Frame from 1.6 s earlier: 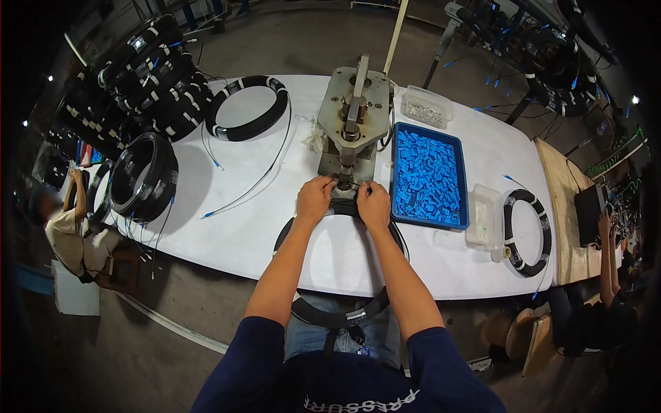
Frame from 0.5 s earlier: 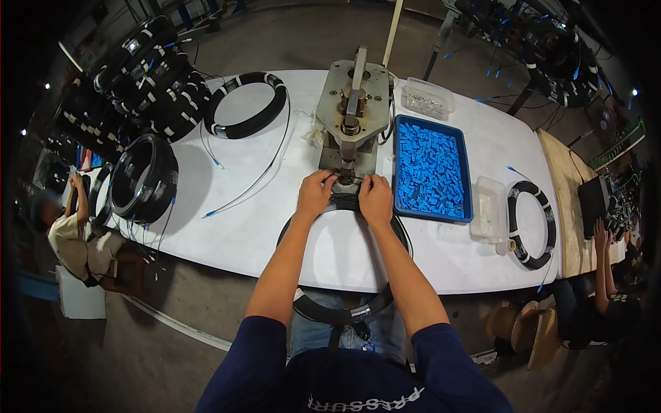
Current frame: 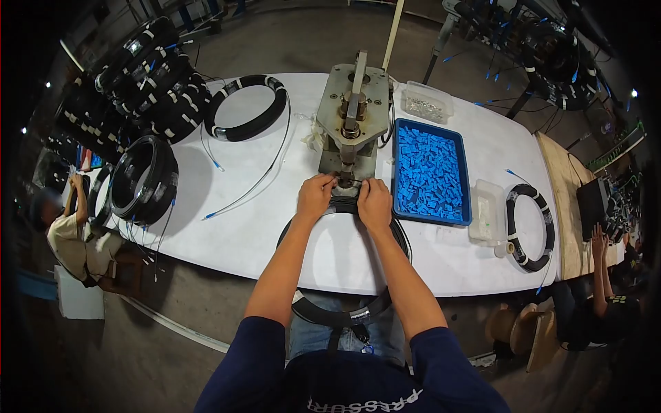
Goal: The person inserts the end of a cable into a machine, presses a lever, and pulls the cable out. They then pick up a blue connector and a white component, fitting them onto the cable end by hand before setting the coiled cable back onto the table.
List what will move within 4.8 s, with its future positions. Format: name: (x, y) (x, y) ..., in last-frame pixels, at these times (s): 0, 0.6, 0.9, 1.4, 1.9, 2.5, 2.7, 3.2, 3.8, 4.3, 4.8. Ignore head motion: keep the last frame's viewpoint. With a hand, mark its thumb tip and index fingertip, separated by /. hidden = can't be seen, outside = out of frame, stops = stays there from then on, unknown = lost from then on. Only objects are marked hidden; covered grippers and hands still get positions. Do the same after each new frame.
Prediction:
right hand: (365, 182)/(367, 185) (366, 191)/(374, 168) (360, 193)/(366, 176) (361, 192)/(365, 181) stops

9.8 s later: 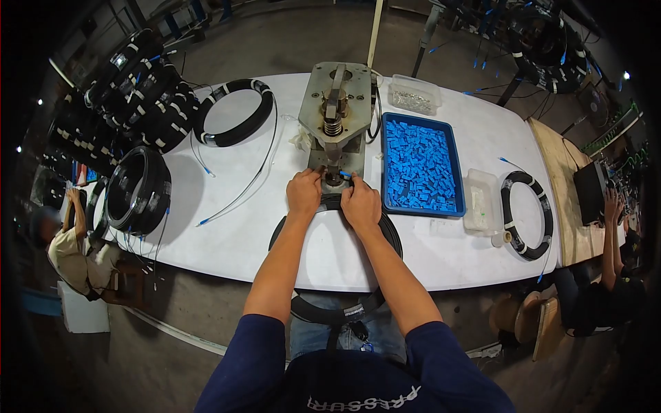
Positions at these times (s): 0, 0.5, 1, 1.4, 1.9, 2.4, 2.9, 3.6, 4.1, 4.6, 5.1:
black coiled cable: (336, 260) (335, 260) (335, 259) (335, 260) (335, 259) (336, 259) (335, 260) (336, 259) (335, 259) (338, 271) (352, 299)
left hand: (319, 177)/(319, 176) (319, 177)/(321, 173) (318, 178)/(322, 171) (321, 177)/(323, 168) (324, 178)/(324, 171) (322, 178)/(323, 171) (322, 177)/(322, 173) (323, 177)/(323, 176) (323, 177)/(321, 176) (323, 192)/(324, 187) (358, 224)/(360, 219)
right hand: (350, 190)/(355, 177) (350, 190)/(355, 178) (350, 190)/(355, 177) (351, 190)/(355, 176) (351, 191)/(355, 176) (350, 190)/(355, 175) (350, 190)/(355, 176) (350, 191)/(355, 176) (351, 192)/(356, 176) (353, 200)/(355, 187) (378, 236)/(382, 229)

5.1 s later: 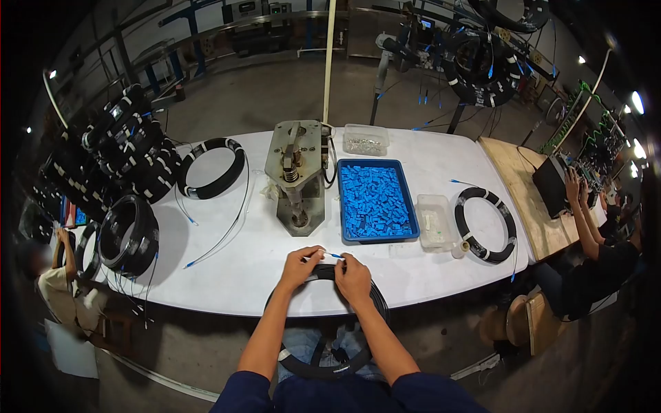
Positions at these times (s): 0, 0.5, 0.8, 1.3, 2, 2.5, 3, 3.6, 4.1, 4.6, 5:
black coiled cable: (325, 320) (340, 306) (347, 290) (348, 274) (341, 280) (343, 289) (340, 303) (334, 318) stops
small blue connector housing: hidden hidden hidden hidden (363, 216) (362, 231) (353, 242) (342, 256) stops
left hand: (321, 254)/(323, 251) (352, 239)/(353, 231) (361, 222)/(363, 214) (355, 217)/(357, 212) (352, 219)/(354, 214) (353, 231)/(357, 226) (344, 247)/(346, 244) (335, 261)/(337, 256) stops
right hand: (340, 262)/(343, 256) (360, 248)/(364, 245) (355, 237)/(358, 231) (363, 232)/(363, 223) (363, 217)/(364, 210) (360, 235)/(363, 228) (351, 246)/(351, 236) (339, 259)/(341, 255) stops

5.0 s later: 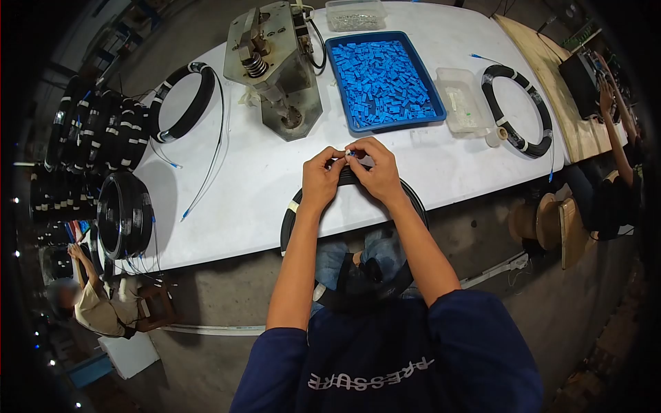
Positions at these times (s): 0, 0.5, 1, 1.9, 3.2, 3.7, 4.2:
right hand: (350, 158)/(352, 148) (352, 156)/(352, 144) (351, 156)/(354, 148) (354, 155)/(358, 135) stops

